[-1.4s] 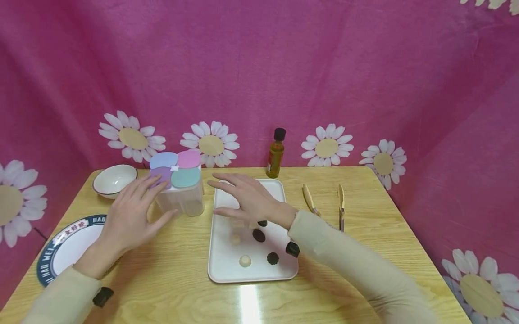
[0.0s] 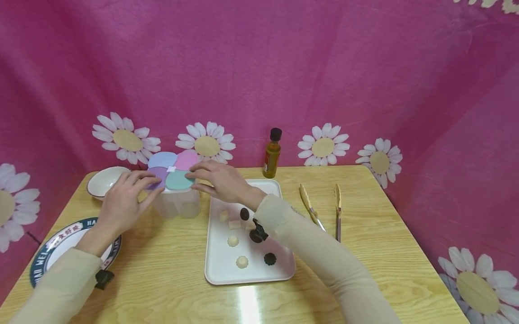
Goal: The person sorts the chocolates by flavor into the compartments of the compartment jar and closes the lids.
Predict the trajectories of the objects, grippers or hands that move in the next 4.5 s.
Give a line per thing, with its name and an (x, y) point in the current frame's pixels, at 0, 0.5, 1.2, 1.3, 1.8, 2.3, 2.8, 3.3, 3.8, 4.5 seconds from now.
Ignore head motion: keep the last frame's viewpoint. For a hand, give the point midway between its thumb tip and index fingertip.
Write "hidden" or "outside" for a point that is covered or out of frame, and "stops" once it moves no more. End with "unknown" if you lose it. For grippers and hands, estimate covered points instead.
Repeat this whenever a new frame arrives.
left hand: (169, 186) (166, 181) (174, 191) (174, 191) (177, 189) (175, 187) (170, 178) (170, 168) stops
right hand: (196, 182) (193, 187) (189, 188) (188, 188) (188, 188) (188, 183) (188, 173) (190, 165) (193, 162) (263, 185)

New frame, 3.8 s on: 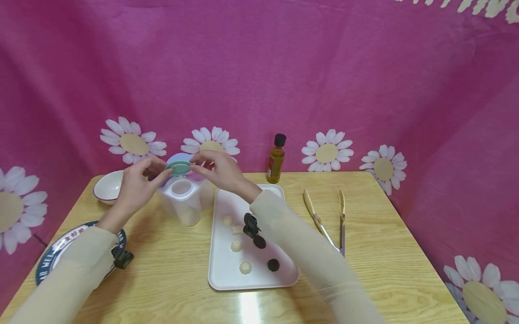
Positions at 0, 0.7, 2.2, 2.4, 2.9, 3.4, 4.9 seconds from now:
metal tongs with yellow tips: (331, 221) (331, 221) (328, 220) (330, 219) (335, 218) (336, 209) (310, 220)
right hand: (198, 166) (267, 190) (332, 223) (336, 220) (339, 224) (344, 212) (323, 221)

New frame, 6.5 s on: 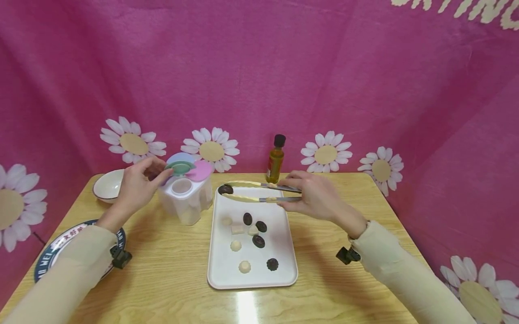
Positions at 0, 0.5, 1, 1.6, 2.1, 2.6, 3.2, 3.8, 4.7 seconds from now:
metal tongs with yellow tips: (263, 193) (224, 179) (222, 179) (283, 203) (295, 226) (295, 226) (294, 219) (249, 192) (225, 181)
oval dark chocolate: (225, 190) (187, 180) (192, 212) (192, 212) (192, 212) (192, 212) (192, 212) (192, 212) hidden
oval dark chocolate: (261, 226) (261, 226) (261, 226) (261, 226) (261, 226) (261, 225) (259, 215) (208, 192) hidden
right hand: (280, 195) (244, 181) (243, 181) (297, 204) (309, 225) (309, 226) (307, 219) (268, 193) (245, 182)

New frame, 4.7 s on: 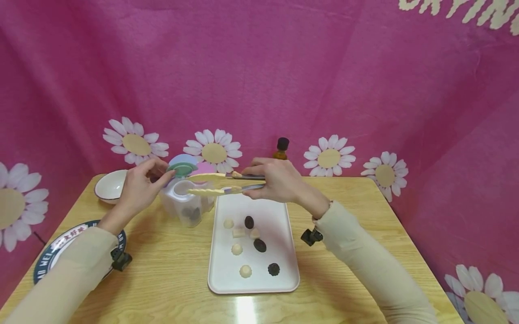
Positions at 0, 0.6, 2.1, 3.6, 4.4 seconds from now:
metal tongs with yellow tips: (228, 184) (274, 196) (278, 210) (263, 194) (223, 182)
oval dark chocolate: (249, 222) (249, 222) (249, 218) (227, 193) (186, 183)
right hand: (247, 185) (289, 197) (291, 209) (280, 197) (242, 183)

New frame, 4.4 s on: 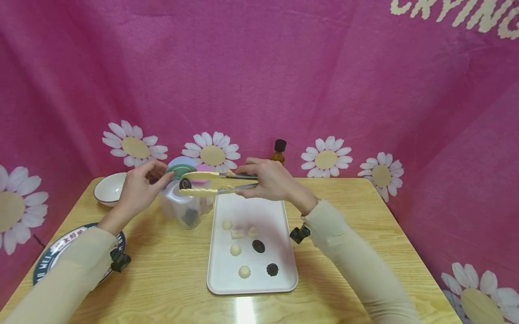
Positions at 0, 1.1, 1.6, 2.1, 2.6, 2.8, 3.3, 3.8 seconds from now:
metal tongs with yellow tips: (221, 183) (261, 198) (286, 215) (305, 246) (314, 265) (312, 267) (310, 268) (303, 249)
round fluted dark chocolate: (272, 269) (272, 269) (272, 269) (272, 269) (272, 269) (272, 269) (272, 267) (267, 246)
right hand: (240, 184) (277, 198) (303, 215) (321, 244) (330, 264) (327, 266) (326, 268) (321, 249)

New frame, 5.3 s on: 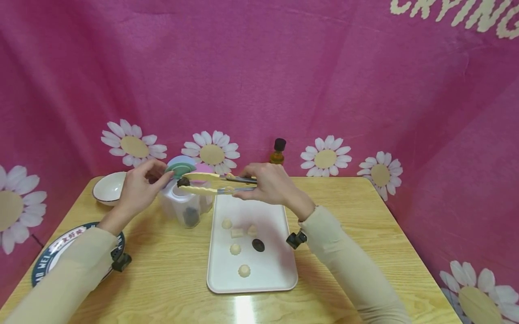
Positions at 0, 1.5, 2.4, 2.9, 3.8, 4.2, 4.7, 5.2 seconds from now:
metal tongs with yellow tips: (221, 184) (292, 229) (293, 247) (290, 242) (237, 191) (223, 184) (226, 185) (258, 196)
oval dark chocolate: (258, 245) (258, 245) (257, 245) (252, 239) (197, 189) (184, 184) hidden hidden
right hand: (242, 187) (308, 230) (308, 248) (306, 243) (258, 194) (245, 187) (246, 188) (274, 198)

